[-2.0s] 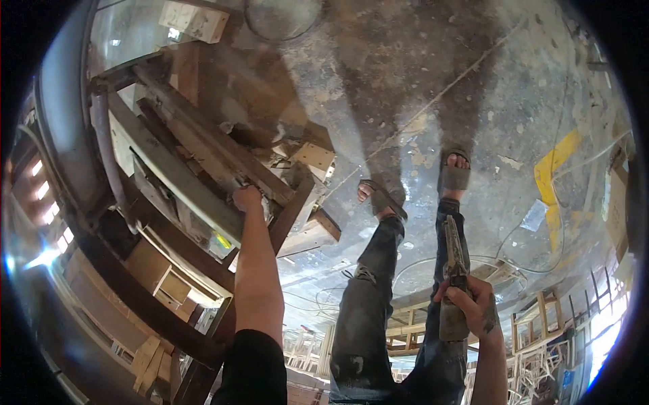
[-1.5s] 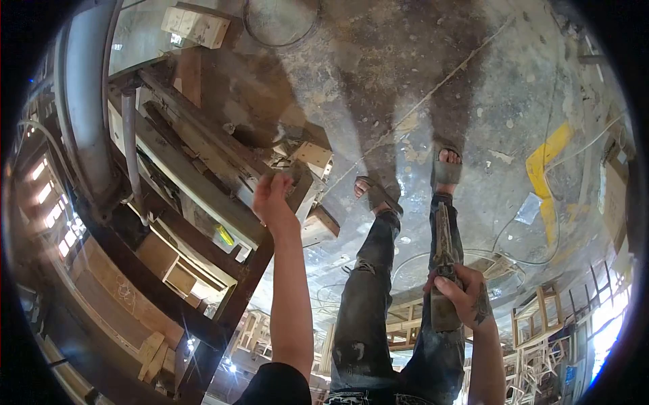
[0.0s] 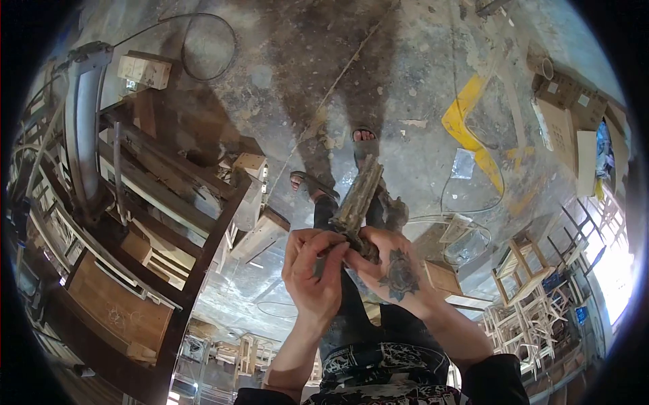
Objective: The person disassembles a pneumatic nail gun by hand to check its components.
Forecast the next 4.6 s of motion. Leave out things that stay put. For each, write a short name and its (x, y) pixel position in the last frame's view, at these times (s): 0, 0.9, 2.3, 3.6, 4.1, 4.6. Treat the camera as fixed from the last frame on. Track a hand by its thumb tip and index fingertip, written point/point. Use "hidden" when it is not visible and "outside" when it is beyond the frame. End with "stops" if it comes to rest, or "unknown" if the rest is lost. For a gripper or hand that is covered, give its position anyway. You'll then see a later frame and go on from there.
worn metal pneumatic nail gun: (363, 215) (393, 226) (378, 224) (386, 232) (366, 262) (337, 346)
left hand: (340, 247)/(338, 239) (361, 262)/(369, 255) (347, 256)/(351, 253) (356, 286)/(349, 262) (351, 313)/(338, 302) (341, 360)/(335, 356)
right hand: (347, 256)/(358, 243) (361, 275)/(376, 250) (355, 270)/(369, 255) (367, 292)/(382, 277) (369, 315)/(379, 297) (346, 365)/(356, 353)

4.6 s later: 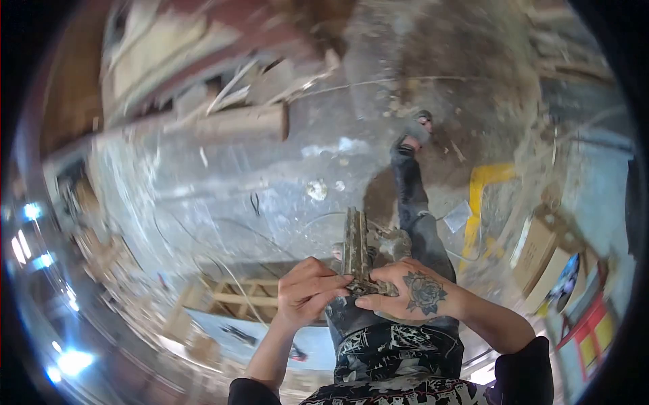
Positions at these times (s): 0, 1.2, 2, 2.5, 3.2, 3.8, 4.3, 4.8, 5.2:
worn metal pneumatic nail gun: (361, 258) (210, 318) (252, 353) (263, 347) (270, 336) stops
red and black pneumatic screwdriver with air hose: (296, 352) (291, 359) (261, 402) (272, 389) (285, 376) stops
left hand: (347, 292)/(347, 278) (297, 358)/(303, 355) (265, 392)/(264, 389) (285, 377)/(279, 372) (299, 371)/(294, 366) stops
right hand: (361, 304)/(374, 292) (213, 323)/(216, 320) (253, 356)/(253, 350) (267, 354)/(268, 348) (276, 346)/(277, 341) stops

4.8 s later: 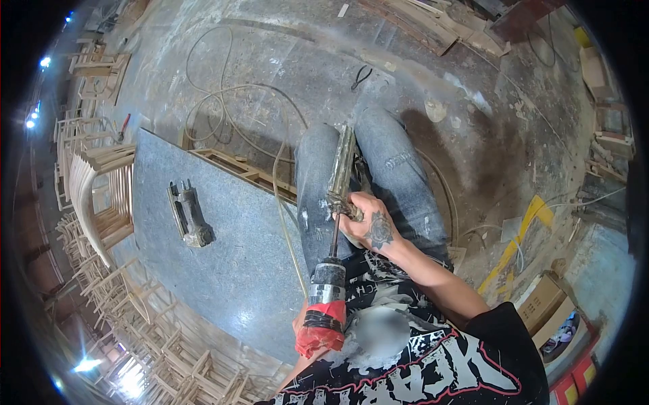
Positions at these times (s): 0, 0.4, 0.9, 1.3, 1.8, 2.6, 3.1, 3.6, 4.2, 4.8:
red and black pneumatic screwdriver with air hose: (324, 305) (324, 305) (323, 304) (328, 303) (329, 305) (327, 303) (320, 305) (258, 291) (257, 283) (265, 279)
left hand: (330, 313)/(316, 304) (329, 313)/(316, 304) (329, 311)/(318, 302) (330, 310)/(319, 301) (327, 310)/(318, 302) (326, 308)/(318, 301) (320, 306)/(314, 298) (282, 291)/(282, 288) (281, 284)/(283, 285) (289, 281)/(288, 282)
right hand: (339, 215)/(344, 208) (340, 215)/(344, 208) (339, 217)/(345, 210) (338, 215)/(341, 213) (335, 218)/(340, 209) (335, 218)/(338, 207) (338, 217)/(340, 209) (341, 205)/(339, 211) (348, 208)/(349, 198) (345, 208)/(336, 175)

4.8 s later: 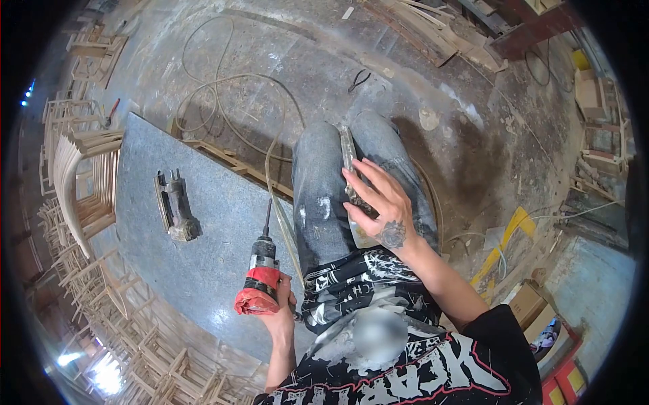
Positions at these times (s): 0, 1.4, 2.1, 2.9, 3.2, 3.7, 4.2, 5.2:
worn metal pneumatic nail gun: (354, 186) (356, 195) (352, 186) (349, 184) (347, 186) (349, 190) (350, 186) (435, 93)
red and black pneumatic screwdriver with air hose: (261, 277) (283, 299) (331, 306) (341, 302) (346, 301) (271, 292) (282, 254) hidden
left hand: (285, 280)/(284, 280) (303, 301)/(298, 297) (332, 308)/(319, 296) (344, 311)/(330, 292) (359, 324)/(338, 297) (279, 300)/(270, 294) (286, 274)/(270, 260) (383, 133)/(385, 120)
right hand: (350, 206)/(346, 173) (368, 201)/(338, 195) (351, 212)/(357, 201) (345, 208)/(339, 198) (341, 211)/(347, 207) (341, 212)/(346, 208) (342, 208)/(341, 201) (429, 99)/(418, 94)

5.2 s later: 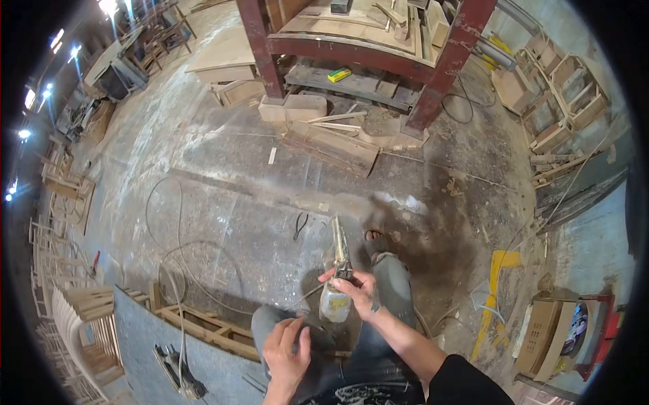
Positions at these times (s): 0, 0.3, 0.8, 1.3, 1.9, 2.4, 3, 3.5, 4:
worn metal pneumatic nail gun: (340, 271) (337, 244) (371, 233) (448, 212) (436, 175) (350, 165) (338, 145) (387, 149) (482, 207)
left hand: (302, 329)/(300, 321) (325, 254)/(327, 242) (364, 234)/(380, 223) (461, 208)/(464, 208) (451, 182)/(449, 180) (355, 165)/(359, 165) (338, 136)/(345, 140) (374, 129)/(391, 140) (482, 187)/(489, 201)
right hand: (334, 283)/(326, 277) (331, 264)/(327, 264) (366, 251)/(358, 254) (447, 238)/(434, 246) (449, 206)/(442, 181) (350, 194)/(350, 177) (331, 159)/(331, 163) (374, 144)/(363, 155) (479, 201)/(467, 206)

